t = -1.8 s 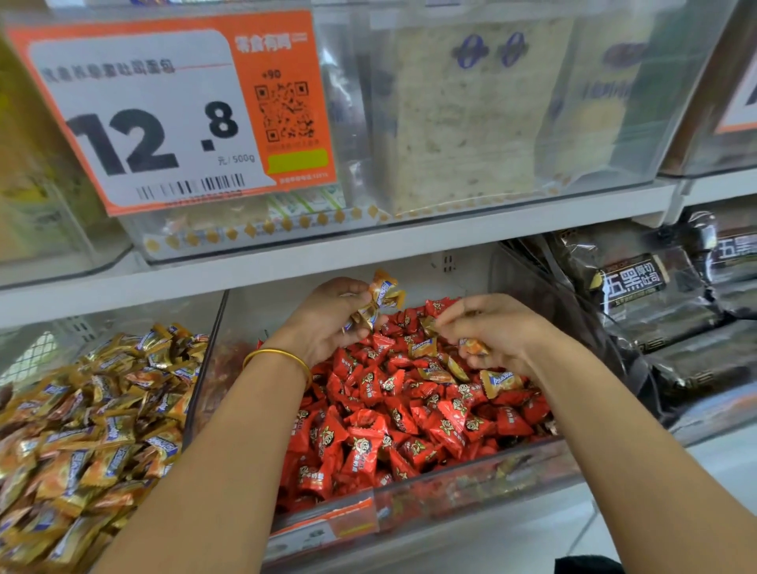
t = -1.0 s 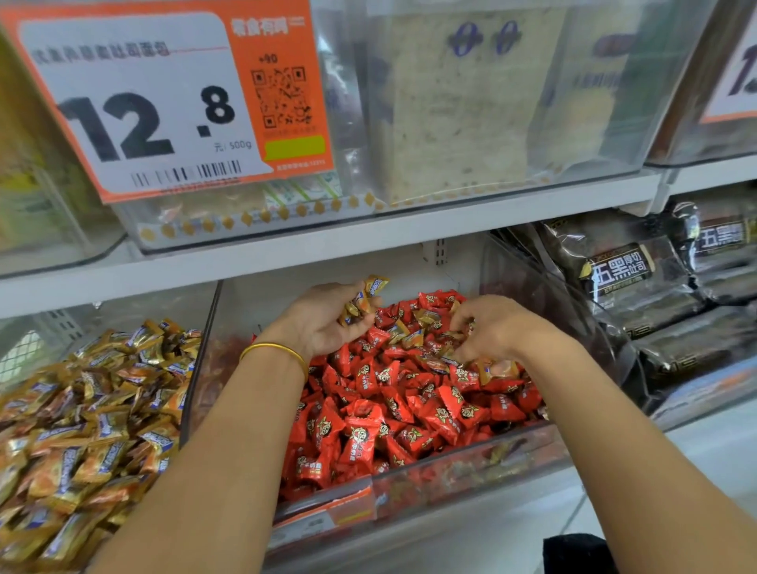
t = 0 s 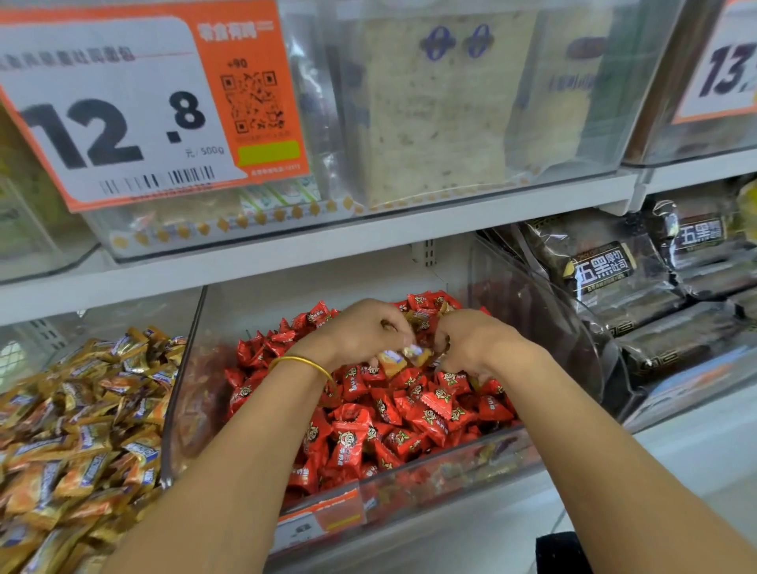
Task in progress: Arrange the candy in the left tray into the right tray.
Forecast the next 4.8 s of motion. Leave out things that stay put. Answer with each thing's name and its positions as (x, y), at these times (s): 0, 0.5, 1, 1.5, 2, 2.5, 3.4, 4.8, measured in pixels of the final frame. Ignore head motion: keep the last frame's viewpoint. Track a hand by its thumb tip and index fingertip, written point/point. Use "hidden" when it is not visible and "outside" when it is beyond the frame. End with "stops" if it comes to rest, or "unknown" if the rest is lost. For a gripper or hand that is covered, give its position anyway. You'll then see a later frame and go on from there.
handful of gold-wrapped candies: (388, 328) (365, 310) (383, 313) (385, 299) (387, 285) (280, 340) hidden hidden
handful of gold-wrapped candies: (439, 312) (433, 302) (450, 288) (490, 328) (466, 318) (385, 345) hidden hidden
left hand: (413, 336)/(416, 342) (364, 297)/(363, 292) (393, 325)/(384, 318) (410, 316)/(424, 305) (404, 294)/(398, 285) (301, 328)/(295, 320) (122, 360)/(162, 315) (404, 371)/(407, 376)
right hand: (441, 367)/(442, 351) (427, 320)/(414, 296) (424, 307)/(432, 289) (482, 342)/(474, 347) (449, 328)/(456, 320) (353, 328)/(362, 328) (260, 338)/(232, 324) (457, 296)/(436, 301)

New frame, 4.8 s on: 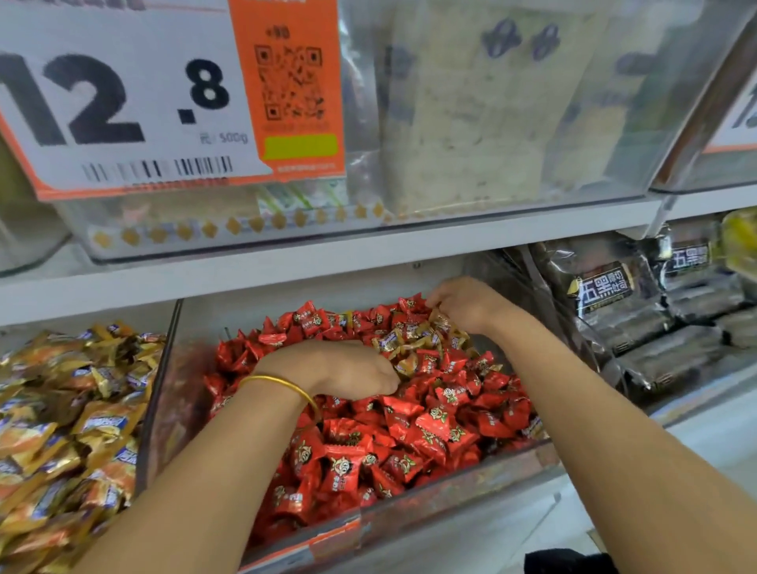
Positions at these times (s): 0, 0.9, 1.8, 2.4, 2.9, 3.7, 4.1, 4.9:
handful of gold-wrapped candies: hidden (340, 328) (346, 295) (362, 316) (375, 358) (375, 371) (355, 335) (345, 312)
handful of gold-wrapped candies: hidden (385, 337) (422, 326) (429, 347) (437, 344) (441, 348) (432, 318) (413, 337)
left hand: (398, 381)/(398, 384) (358, 351)/(347, 326) (352, 297)/(354, 287) (378, 319)/(393, 316) (375, 366)/(376, 364) (373, 385)/(396, 379) (364, 344)/(370, 353) (348, 301)/(347, 312)
right hand: (453, 305)/(430, 308) (366, 369)/(350, 345) (414, 304)/(398, 304) (403, 363)/(388, 353) (417, 348)/(411, 350) (414, 362)/(423, 363) (401, 328)/(403, 336) (388, 347)/(386, 343)

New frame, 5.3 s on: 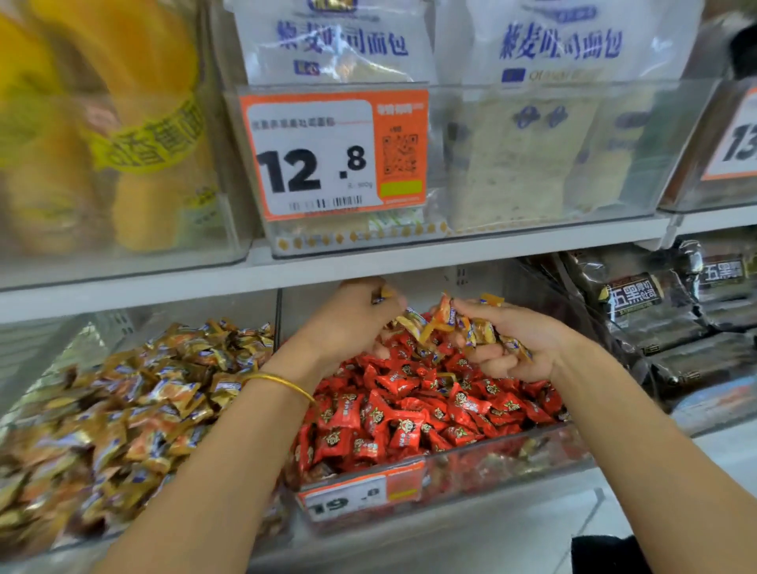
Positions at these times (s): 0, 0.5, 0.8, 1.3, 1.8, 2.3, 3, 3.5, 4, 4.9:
handful of gold-wrapped candies: (397, 310) (128, 358) hidden hidden hidden hidden hidden hidden hidden hidden
handful of gold-wrapped candies: (475, 328) (196, 332) hidden hidden hidden hidden hidden hidden hidden hidden
handful of gold-wrapped candies: hidden hidden hidden hidden hidden (423, 328) (443, 312) hidden hidden (450, 349)
handful of gold-wrapped candies: hidden hidden hidden hidden hidden hidden (483, 341) (502, 341) (508, 324) (493, 326)
left hand: (405, 296)/(404, 304) (157, 350)/(166, 348) (118, 360)/(141, 303) (382, 336)/(411, 322) (408, 354)/(422, 348) (416, 322)/(404, 323) (452, 315)/(445, 292) (471, 307)/(480, 299) (446, 375)/(453, 375) (462, 357)/(448, 361)
right hand: (448, 306)/(443, 317) (150, 334)/(169, 345) (213, 325)/(229, 305) (501, 321)/(474, 320) (425, 354)/(418, 343) (469, 338)/(459, 335) (477, 324)/(471, 323) (478, 303)/(471, 313) (486, 329)/(474, 328) (483, 325)/(487, 329)

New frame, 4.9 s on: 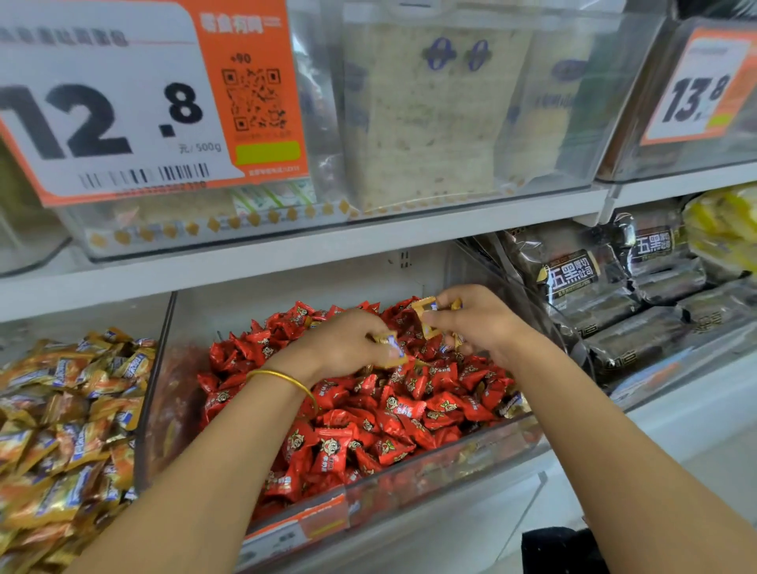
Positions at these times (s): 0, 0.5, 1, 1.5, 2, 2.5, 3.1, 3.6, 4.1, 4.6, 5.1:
handful of gold-wrapped candies: (389, 344) (266, 369) hidden hidden hidden hidden hidden hidden hidden hidden hidden
handful of gold-wrapped candies: (435, 315) (345, 364) hidden hidden hidden hidden hidden hidden hidden hidden hidden
handful of gold-wrapped candies: hidden hidden hidden hidden hidden (353, 350) (430, 334) (407, 360) (384, 354) (377, 374) (384, 347)
left hand: (401, 353)/(387, 357) (272, 365)/(268, 385) outside (373, 331)/(392, 316) (402, 379)/(373, 366) (333, 377)/(334, 354) (346, 369)/(364, 348) (331, 355)/(355, 345) (353, 385)/(364, 382) (346, 385)/(357, 375) (329, 378)/(350, 360)
right hand: (423, 315)/(429, 318) (310, 359)/(301, 347) (9, 370)/(88, 318) (502, 324)/(473, 311) (437, 334)/(427, 326) (373, 359)/(341, 344) (418, 312)/(415, 314) (398, 387)/(390, 362) (384, 370)/(374, 359) (367, 363)/(378, 370) (368, 355)/(371, 357)

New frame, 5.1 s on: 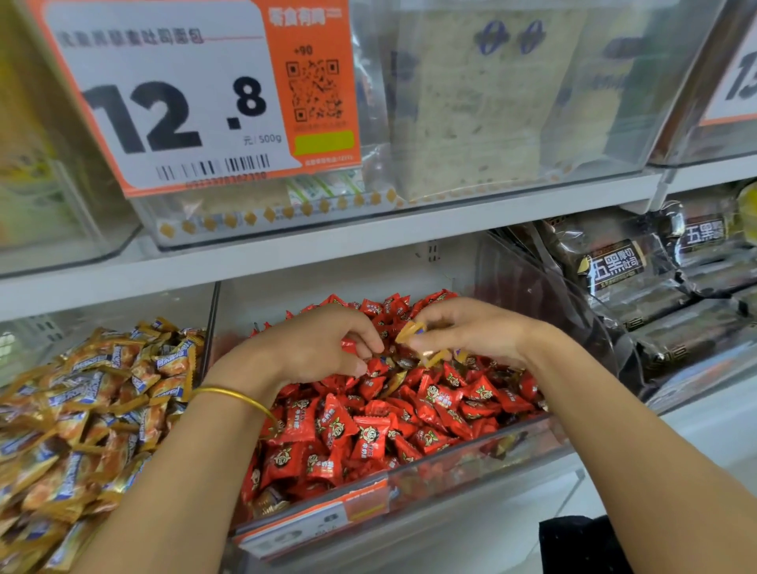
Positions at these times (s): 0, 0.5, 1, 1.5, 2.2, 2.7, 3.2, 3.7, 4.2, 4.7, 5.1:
handful of gold-wrapped candies: (419, 338) (422, 340) (423, 347) (467, 308) (458, 366) (467, 313) (419, 336) hidden hidden hidden hidden
handful of gold-wrapped candies: hidden hidden hidden hidden hidden (405, 336) (330, 345) hidden hidden hidden hidden
left hand: (365, 369)/(385, 351) (340, 339)/(370, 329) (380, 359)/(389, 354) (396, 315)/(396, 315) (408, 360)/(409, 354) (391, 321)/(401, 323) (333, 334)/(336, 335) (28, 372)/(27, 329) (363, 330)/(386, 310) (403, 344)/(402, 354) (381, 343)/(415, 341)
right hand: (403, 346)/(405, 348) (386, 359)/(393, 358) (397, 336)/(402, 336) (448, 276)/(443, 303) (426, 365)/(431, 349) (455, 312)/(460, 301) (405, 339)/(408, 322) (13, 329)/(103, 312) (481, 321)/(443, 307) (429, 364)/(433, 350) (442, 337)/(423, 335)

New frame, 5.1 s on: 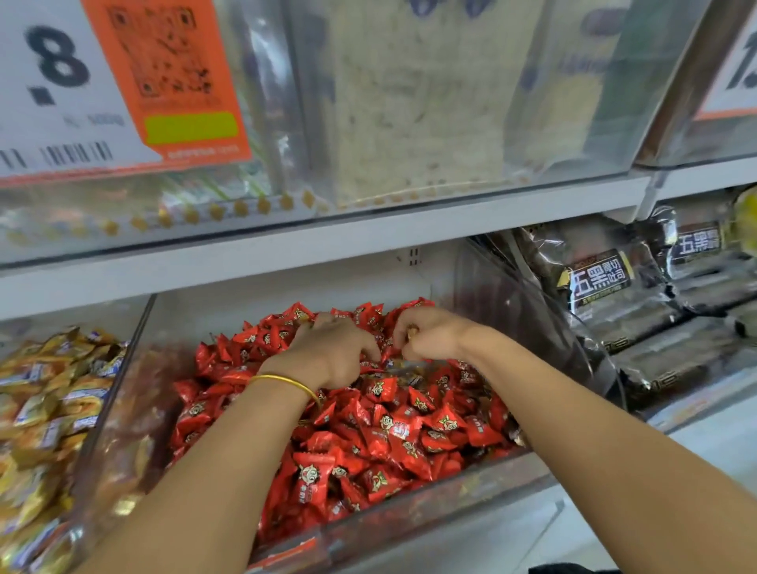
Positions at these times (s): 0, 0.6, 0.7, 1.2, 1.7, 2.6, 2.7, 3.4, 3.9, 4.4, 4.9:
handful of gold-wrapped candies: (412, 335) (379, 350) (373, 353) (337, 370) (361, 360) hidden hidden (393, 358) (398, 347) (402, 335) (408, 325)
gold-wrapped candy: hidden hidden hidden hidden hidden hidden hidden (349, 325) (371, 365) hidden hidden
left hand: (346, 358)/(385, 355) (349, 371)/(372, 359) (344, 366)/(360, 357) (260, 352)/(303, 337) (298, 379)/(313, 366) (379, 381)/(392, 366) (367, 381)/(384, 369) (341, 318)/(366, 315) (378, 385)/(379, 363) (351, 374)/(407, 346) (396, 368)/(409, 358)
right hand: (413, 351)/(394, 348) (386, 381)/(363, 366) (382, 381)/(351, 364) (328, 387)/(305, 372) (325, 347)/(324, 337) (409, 363)/(411, 362) (411, 373)/(405, 359) (373, 388)/(372, 365) (405, 354)/(403, 362) (416, 333)/(413, 340) (421, 324)/(417, 331)

